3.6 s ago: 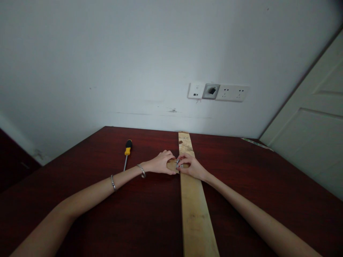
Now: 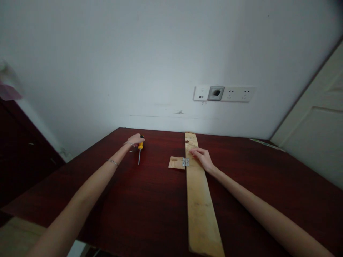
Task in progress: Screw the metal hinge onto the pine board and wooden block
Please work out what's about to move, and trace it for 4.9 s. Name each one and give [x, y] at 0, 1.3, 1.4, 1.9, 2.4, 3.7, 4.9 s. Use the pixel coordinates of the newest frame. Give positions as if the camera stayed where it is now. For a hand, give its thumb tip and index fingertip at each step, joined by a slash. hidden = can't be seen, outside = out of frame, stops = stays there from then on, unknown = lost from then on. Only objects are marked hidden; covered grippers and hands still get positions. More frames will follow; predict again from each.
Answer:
black and yellow screwdriver: [140, 145] [189, 126] [190, 127] [192, 125] [194, 125] [189, 129] [187, 131]
left hand: [145, 141]/[141, 142] [191, 126]/[193, 117] [192, 127]/[194, 117] [178, 161]/[183, 149] [180, 174]/[184, 156] [180, 172]/[183, 160] [180, 172]/[182, 160]
right hand: [192, 151]/[189, 153] [187, 131]/[191, 115] [188, 131]/[191, 115] [191, 130]/[201, 109] [192, 129]/[200, 110] [188, 134]/[193, 116] [187, 136]/[190, 118]

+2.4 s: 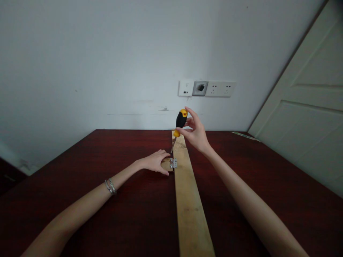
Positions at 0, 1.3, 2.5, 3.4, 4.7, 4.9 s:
black and yellow screwdriver: [179, 126] [174, 132] [172, 134] stops
right hand: [178, 129]/[185, 108] [174, 134]/[178, 114] [173, 136]/[176, 117] [174, 137]/[176, 116] [173, 138]/[173, 118] [172, 137]/[173, 118]

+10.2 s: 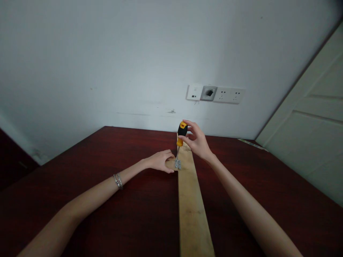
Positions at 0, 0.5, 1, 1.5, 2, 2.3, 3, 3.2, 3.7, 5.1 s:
black and yellow screwdriver: [181, 136] [185, 133] [185, 138] [183, 139] [182, 139] stops
right hand: [180, 137]/[182, 122] [186, 133]/[189, 116] [185, 138]/[188, 120] [183, 139]/[185, 122] [182, 140]/[185, 123] [183, 140]/[185, 123] [179, 143]/[181, 127] stops

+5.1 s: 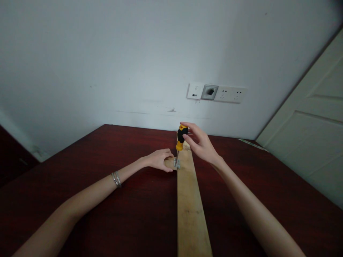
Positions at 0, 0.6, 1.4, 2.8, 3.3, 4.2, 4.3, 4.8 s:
right hand: [184, 137]/[180, 124] [184, 137]/[181, 125] [185, 138]/[180, 125] [179, 143]/[181, 123] [178, 144]/[180, 124] [184, 138]/[180, 124] [183, 138]/[180, 126] [180, 142]/[179, 127]

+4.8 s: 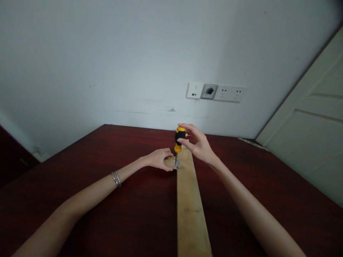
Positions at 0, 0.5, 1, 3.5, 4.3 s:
black and yellow screwdriver: [179, 143] [178, 143] [177, 144] [198, 146] [199, 143]
right hand: [179, 141]/[178, 126] [180, 144]/[177, 127] [176, 146]/[176, 130] [196, 134]/[196, 136] [199, 131]/[199, 133]

